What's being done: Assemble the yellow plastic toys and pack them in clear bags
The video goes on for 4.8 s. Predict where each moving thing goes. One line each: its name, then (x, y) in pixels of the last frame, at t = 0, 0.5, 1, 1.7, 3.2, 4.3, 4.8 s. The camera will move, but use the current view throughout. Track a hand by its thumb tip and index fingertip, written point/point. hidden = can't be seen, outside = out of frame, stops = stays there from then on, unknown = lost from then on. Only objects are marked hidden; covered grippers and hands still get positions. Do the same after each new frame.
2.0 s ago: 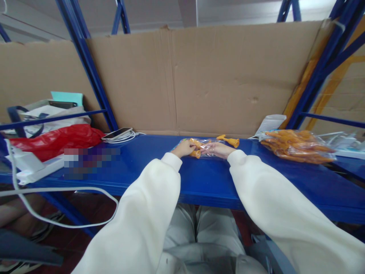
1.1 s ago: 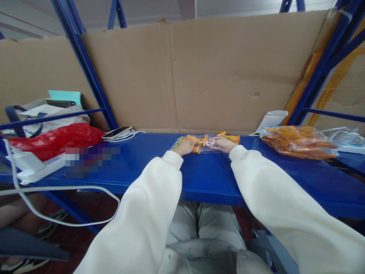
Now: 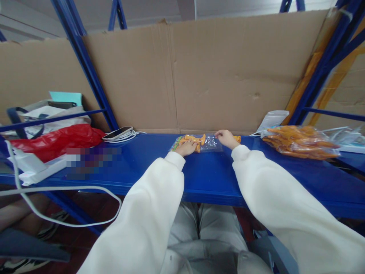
yellow plastic toy piece: (237, 140) (225, 142) (219, 143) (213, 144) hidden hidden hidden
left hand: (194, 145)/(196, 145) (190, 143)/(191, 144) (189, 143)/(191, 144) (193, 140)/(196, 140) (188, 136)/(191, 139) (188, 138)/(191, 138) (189, 144)/(192, 140)
right hand: (217, 137)/(212, 136) (228, 141)/(221, 142) (224, 145)/(223, 145) (215, 144)/(213, 143) unknown

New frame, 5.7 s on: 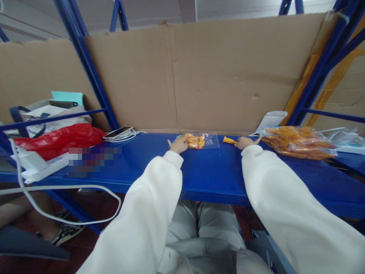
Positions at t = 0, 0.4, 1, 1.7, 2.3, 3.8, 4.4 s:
yellow plastic toy piece: (231, 141) (226, 135) (213, 142) (212, 143) (212, 143) hidden hidden
left hand: (186, 142)/(187, 138) (186, 143)/(189, 136) (189, 140)/(192, 135) (195, 142)/(200, 137) (192, 142)/(197, 136) (196, 140)/(198, 137) (197, 138)/(201, 139)
right hand: (235, 143)/(236, 142) (232, 139)/(231, 138) (217, 143)/(215, 142) (217, 144)/(215, 144) (216, 142)/(216, 142) (215, 140)/(213, 140) (213, 139)/(210, 139)

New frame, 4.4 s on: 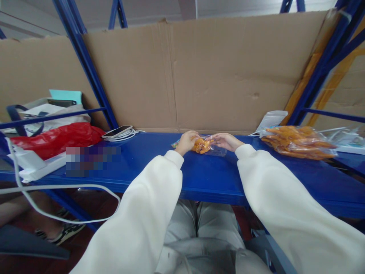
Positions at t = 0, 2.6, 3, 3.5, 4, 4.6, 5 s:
left hand: (196, 138)/(200, 139) (193, 137)/(197, 137) (188, 139)/(195, 136) (188, 148)/(187, 147) (183, 145)/(185, 145) stops
right hand: (213, 139)/(209, 139) (210, 139)/(216, 144) (212, 134)/(214, 142) (215, 136)/(219, 140) (214, 142)/(215, 143) (205, 150)/(209, 146) (206, 146)/(212, 142)

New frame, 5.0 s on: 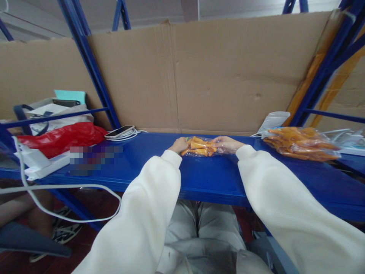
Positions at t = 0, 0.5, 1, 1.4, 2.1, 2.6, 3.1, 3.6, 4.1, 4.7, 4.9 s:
clear plastic bag of yellow toys: (201, 146) (201, 146) (200, 146) (200, 147) (201, 149) (204, 153) stops
right hand: (208, 147)/(213, 142) (208, 148)/(214, 142) (206, 149)/(213, 143) (207, 147)/(212, 147) (221, 136)/(221, 137) (215, 142)/(218, 143) (216, 140)/(217, 140) stops

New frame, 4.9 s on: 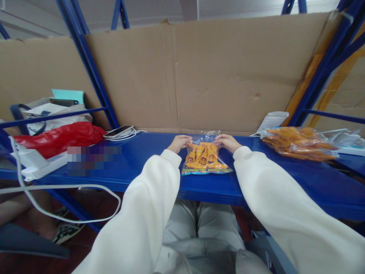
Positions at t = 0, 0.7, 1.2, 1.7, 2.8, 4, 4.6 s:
left hand: (194, 141)/(191, 138) (190, 144)/(189, 141) (187, 144)/(190, 143) (188, 144)/(193, 148) (203, 146)/(207, 145) (201, 142)/(204, 144) (199, 142)/(200, 145)
right hand: (213, 142)/(216, 139) (214, 142)/(216, 140) (218, 145)/(219, 143) (222, 145)/(217, 147) (208, 144)/(212, 152) (214, 135)/(215, 144) (212, 139)/(212, 144)

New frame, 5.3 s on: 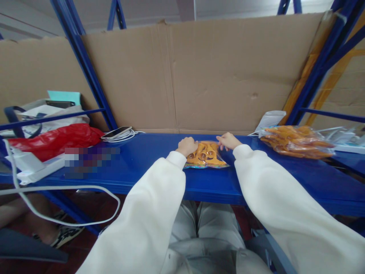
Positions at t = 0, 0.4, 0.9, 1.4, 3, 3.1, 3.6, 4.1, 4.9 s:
clear plastic bag of yellow toys: (205, 155) (205, 155) (200, 157) (200, 160) (313, 113) (319, 115) (311, 133) (302, 130) (299, 135)
left hand: (197, 142)/(193, 144) (198, 142)/(193, 145) (200, 142)/(196, 146) (201, 141)/(198, 146) (190, 132)/(193, 136) (190, 132)/(193, 136) (191, 133)/(194, 137) (192, 135)/(195, 140) (197, 139)/(201, 143)
right hand: (216, 137)/(216, 146) (219, 137)/(219, 140) (205, 145)/(214, 151) (199, 145)/(211, 154) (326, 125)/(362, 117) (326, 125)/(362, 117) (323, 136)/(341, 127) (314, 119)/(319, 106) (285, 124)/(284, 120)

